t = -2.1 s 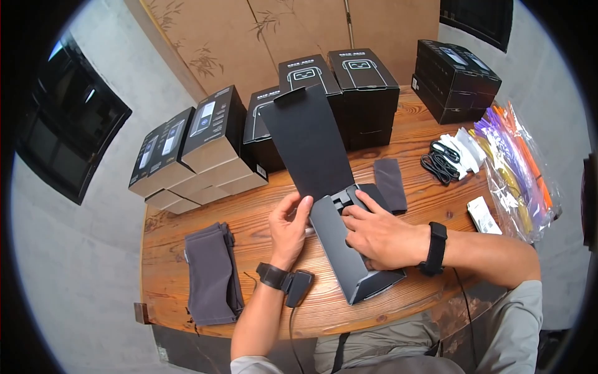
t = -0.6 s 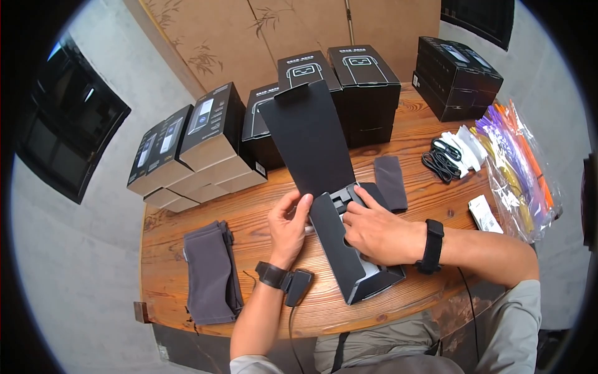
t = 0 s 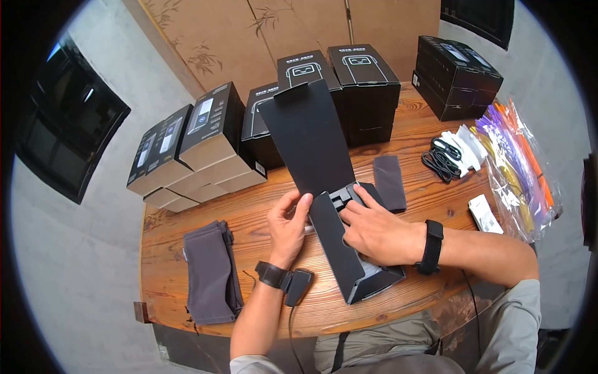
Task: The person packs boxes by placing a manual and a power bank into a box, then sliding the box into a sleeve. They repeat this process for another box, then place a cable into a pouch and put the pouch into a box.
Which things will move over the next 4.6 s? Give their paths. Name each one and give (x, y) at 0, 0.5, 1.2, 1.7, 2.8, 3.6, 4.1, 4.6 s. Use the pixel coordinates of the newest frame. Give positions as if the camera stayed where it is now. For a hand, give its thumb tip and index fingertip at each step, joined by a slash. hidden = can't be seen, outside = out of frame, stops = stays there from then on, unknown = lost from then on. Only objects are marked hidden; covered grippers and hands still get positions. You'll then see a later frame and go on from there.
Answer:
folded white paper manuals: (367, 265) (362, 255) (452, 173) (451, 229) (442, 245) (440, 252) (466, 224) (489, 216)
right hand: (356, 241)/(356, 240) (362, 244)/(357, 238) (466, 171)/(465, 153) (458, 216)/(450, 199) (443, 245)/(440, 215) (441, 268)/(447, 239) (467, 246)/(479, 212) (487, 231)/(501, 207)

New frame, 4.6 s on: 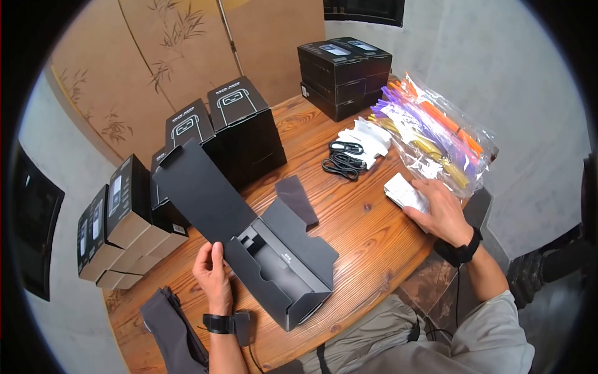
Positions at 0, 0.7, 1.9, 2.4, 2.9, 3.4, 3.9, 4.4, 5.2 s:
right hand: (410, 210)/(418, 181) (399, 202)/(407, 169) (405, 205)/(408, 170) (396, 201)/(389, 162) (392, 198)/(393, 177) (418, 227)/(407, 181) (416, 213)/(408, 180) (414, 213)/(410, 186) (304, 239)/(292, 229)

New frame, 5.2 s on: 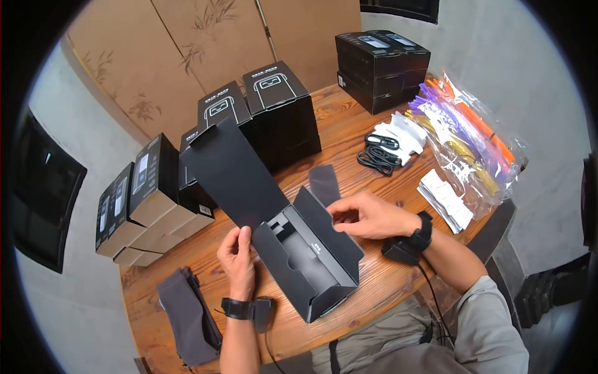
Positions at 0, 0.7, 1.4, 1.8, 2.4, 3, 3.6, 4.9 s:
black cardboard box with smiling device drawing: (302, 256) (302, 254) (299, 257) (297, 258) (297, 243) stops
gray fabric pouch: (326, 187) (325, 190) (342, 184) stops
left hand: (246, 228)/(252, 229) (246, 229)/(253, 230) (249, 229)/(252, 225) (251, 231)/(253, 226) (257, 237)/(254, 214) (259, 238)/(255, 214) (257, 240)/(255, 214) (267, 239)/(245, 209)
right hand: (336, 231)/(325, 220) (336, 228)/(324, 205) (329, 256)/(312, 226) (338, 293)/(300, 238) (326, 255)/(311, 211) (338, 284)/(304, 236) (334, 280)/(305, 256) (334, 283)/(312, 270)

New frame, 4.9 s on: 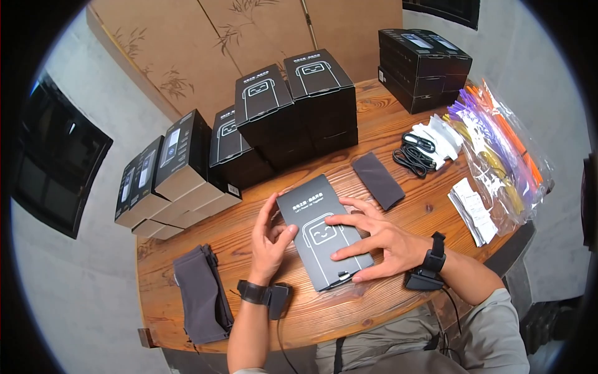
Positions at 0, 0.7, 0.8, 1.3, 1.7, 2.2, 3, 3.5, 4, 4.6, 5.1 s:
right hand: (358, 280)/(339, 263) (358, 279)/(343, 272) (358, 278)/(343, 272) (359, 278)/(345, 273) (361, 281)/(350, 277) (364, 283)/(349, 279) unknown

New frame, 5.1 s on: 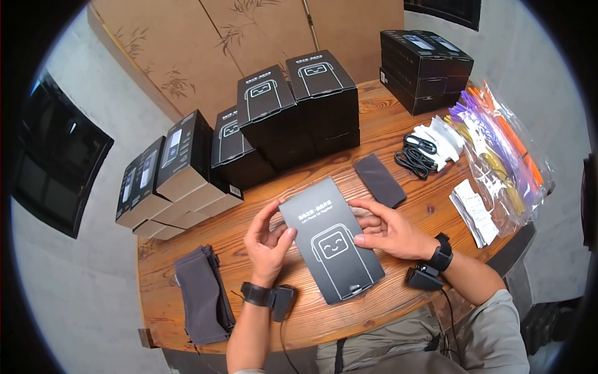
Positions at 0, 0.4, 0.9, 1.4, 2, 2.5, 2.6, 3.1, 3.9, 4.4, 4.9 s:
black cardboard box with smiling device drawing: (330, 241) (337, 233) (338, 232) (329, 237) (322, 250) (330, 253) (333, 253) (321, 260) (320, 241) (329, 232) (326, 232)
left hand: (293, 230)/(277, 200) (306, 242)/(285, 195) (309, 241)/(287, 197) (288, 234)/(278, 198) (287, 224)/(281, 203) (282, 220)/(286, 216) (284, 221)/(288, 218) (280, 221)/(284, 216) (273, 219)/(272, 208) (279, 219)/(281, 205) unknown
right hand: (358, 240)/(352, 202) (362, 221)/(356, 202) (368, 220)/(352, 192) (385, 269)/(347, 198) (356, 271)/(340, 211) (353, 288)/(350, 262) (360, 282)/(363, 257) (360, 265)/(357, 241) (362, 274)/(335, 237) (362, 249)/(348, 208) (361, 270)/(338, 229)

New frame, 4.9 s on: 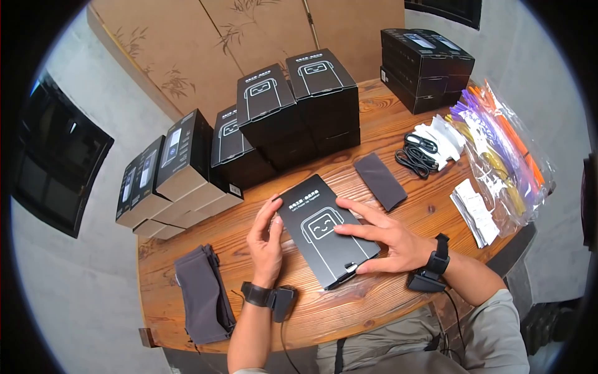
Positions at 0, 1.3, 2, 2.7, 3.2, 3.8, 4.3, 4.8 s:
black cardboard box with smiling device drawing: (326, 232) (324, 235) (336, 195) (212, 159) (222, 150) (222, 132) stops
right hand: (361, 270)/(338, 229) (355, 265)/(347, 199) (362, 225)/(368, 169) (355, 238)/(346, 200) (355, 241)/(344, 209) (356, 241)/(341, 220) (357, 242)/(342, 225) (387, 197)/(389, 168)

